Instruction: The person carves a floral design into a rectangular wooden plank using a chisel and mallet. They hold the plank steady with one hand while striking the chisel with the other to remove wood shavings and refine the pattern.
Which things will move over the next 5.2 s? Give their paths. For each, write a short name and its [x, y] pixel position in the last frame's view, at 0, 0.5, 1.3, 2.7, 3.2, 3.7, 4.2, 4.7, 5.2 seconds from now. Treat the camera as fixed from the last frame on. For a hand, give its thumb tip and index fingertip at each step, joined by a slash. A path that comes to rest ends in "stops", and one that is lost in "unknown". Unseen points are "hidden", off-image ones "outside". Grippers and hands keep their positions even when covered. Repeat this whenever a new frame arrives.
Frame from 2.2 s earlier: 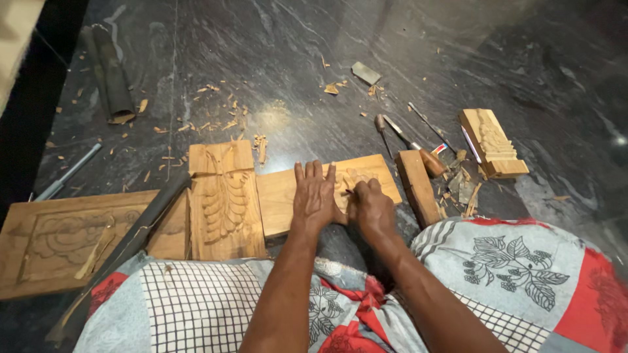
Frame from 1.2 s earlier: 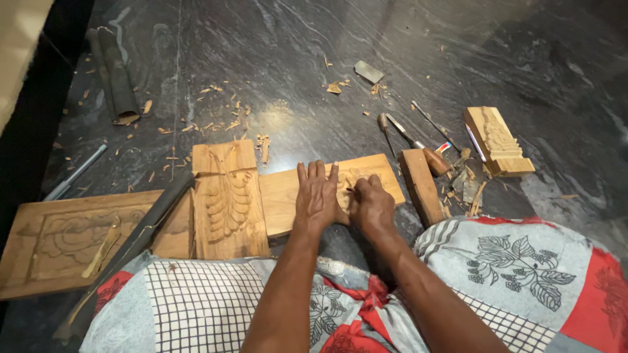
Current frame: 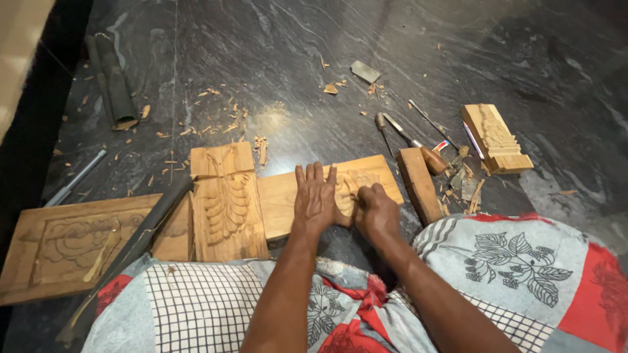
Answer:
small folded piece of sandpaper: [356, 198] [381, 190] [356, 203] [380, 176] [362, 198] [356, 199] [350, 196] [355, 200] [358, 200]
right hand: [355, 199]/[355, 196] [384, 183]/[383, 186] [355, 202]/[362, 196] [375, 179]/[374, 176] [361, 202]/[360, 195] [355, 204]/[360, 198] [352, 203]/[358, 197] stops

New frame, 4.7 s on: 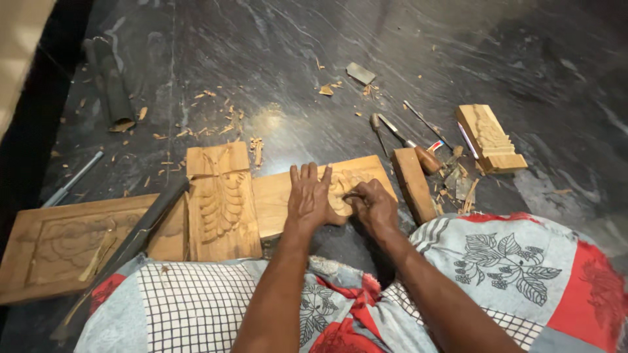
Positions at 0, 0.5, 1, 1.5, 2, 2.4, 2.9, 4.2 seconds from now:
small folded piece of sandpaper: [351, 196] [354, 196] [361, 182] [348, 193] [353, 189] [383, 179] [373, 188] [366, 189]
left hand: [341, 220]/[326, 165] [344, 220]/[327, 165] [342, 220]/[325, 164] [339, 221]/[324, 163] [342, 219]/[326, 164] [359, 209]/[317, 167] [356, 223]/[314, 179] [353, 222]/[309, 181]
right hand: [349, 199]/[353, 193] [346, 199]/[351, 194] [356, 184]/[359, 183] [347, 201]/[351, 194] [352, 191]/[354, 187] [376, 181]/[385, 175] [361, 190]/[368, 198] [357, 196]/[365, 198]

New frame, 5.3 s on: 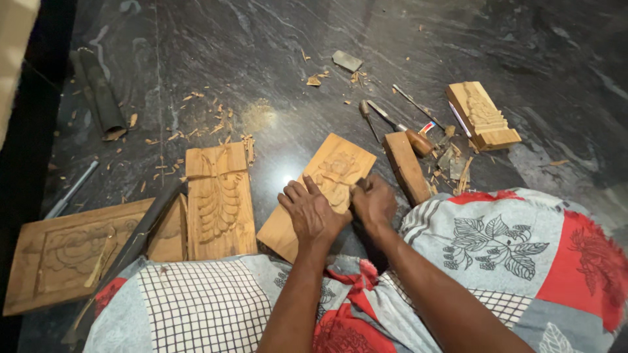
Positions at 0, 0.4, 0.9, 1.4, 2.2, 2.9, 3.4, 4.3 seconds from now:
left hand: [351, 211]/[303, 178] [351, 219]/[304, 180] [352, 219]/[306, 181] stops
right hand: [353, 190]/[361, 189] [356, 185]/[364, 185] [358, 183]/[369, 187] [351, 186]/[364, 189] [353, 185]/[366, 191] [354, 187]/[365, 191] [355, 186]/[364, 190] [370, 181]/[373, 185]

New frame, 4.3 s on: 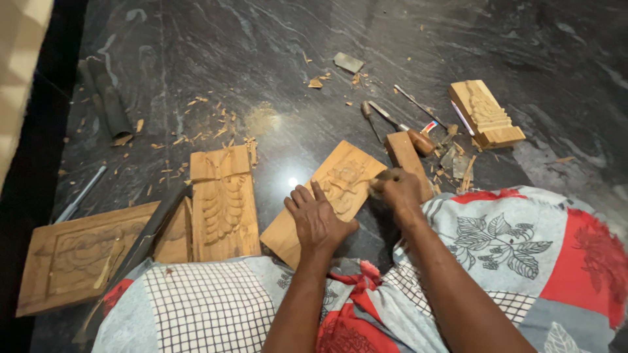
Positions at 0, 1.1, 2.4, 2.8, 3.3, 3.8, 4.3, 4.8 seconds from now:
small folded piece of sandpaper: [377, 184] [357, 188] [361, 183] [355, 184] [353, 197] [365, 180] [366, 190] [360, 186]
left hand: [354, 226]/[310, 182] [356, 226]/[310, 182] [325, 231]/[322, 173] [346, 228]/[319, 168] stops
right hand: [373, 182]/[376, 186] [357, 185]/[368, 187] [354, 187]/[365, 186] [347, 187]/[358, 184] [347, 189]/[357, 188] [364, 177]/[369, 162] [367, 187]/[364, 179] [358, 193]/[363, 184]

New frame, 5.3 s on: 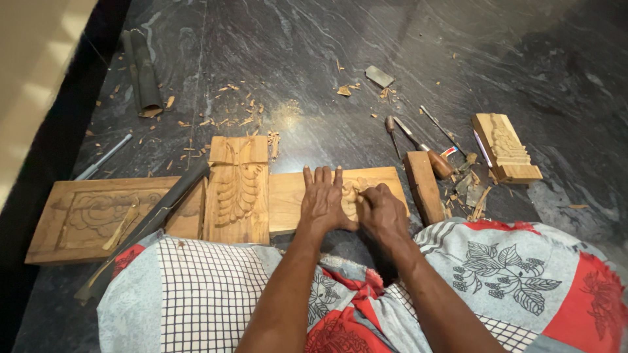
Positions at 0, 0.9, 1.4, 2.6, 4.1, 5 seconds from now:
left hand: [353, 227]/[335, 167] [352, 220]/[336, 166] [348, 219]/[335, 169] [346, 211]/[338, 170] [351, 218]/[336, 166] [342, 199]/[339, 166]

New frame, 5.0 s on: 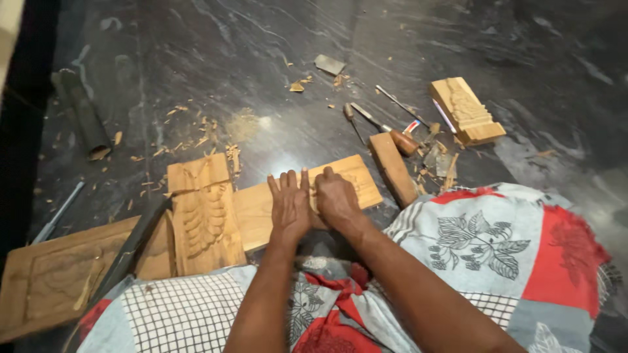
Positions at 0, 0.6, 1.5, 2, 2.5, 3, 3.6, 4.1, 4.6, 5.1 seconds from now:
light wooden plank with carved figure: [307, 202] [308, 203] [308, 203] [309, 205] [308, 207] [310, 202] [327, 206] [327, 215] [323, 213] [321, 207]
small folded piece of sandpaper: hidden hidden hidden hidden hidden hidden [390, 168] [388, 172] [378, 181] [348, 177]
left hand: [315, 200]/[305, 167] [315, 207]/[303, 172] [328, 224]/[302, 168] [330, 226]/[304, 173] [323, 220]/[303, 168] [330, 228]/[305, 171] [335, 239]/[295, 186] [318, 260]/[291, 221] [327, 254]/[293, 203] [330, 256]/[312, 206]
right hand: [327, 203]/[326, 196] [322, 206]/[327, 198] [328, 198]/[328, 192] [329, 194]/[330, 192] [329, 197]/[329, 194] [329, 198]/[328, 193] [398, 168]/[397, 167] [385, 170]/[388, 172] [370, 191]/[370, 187] [347, 183]/[351, 180]

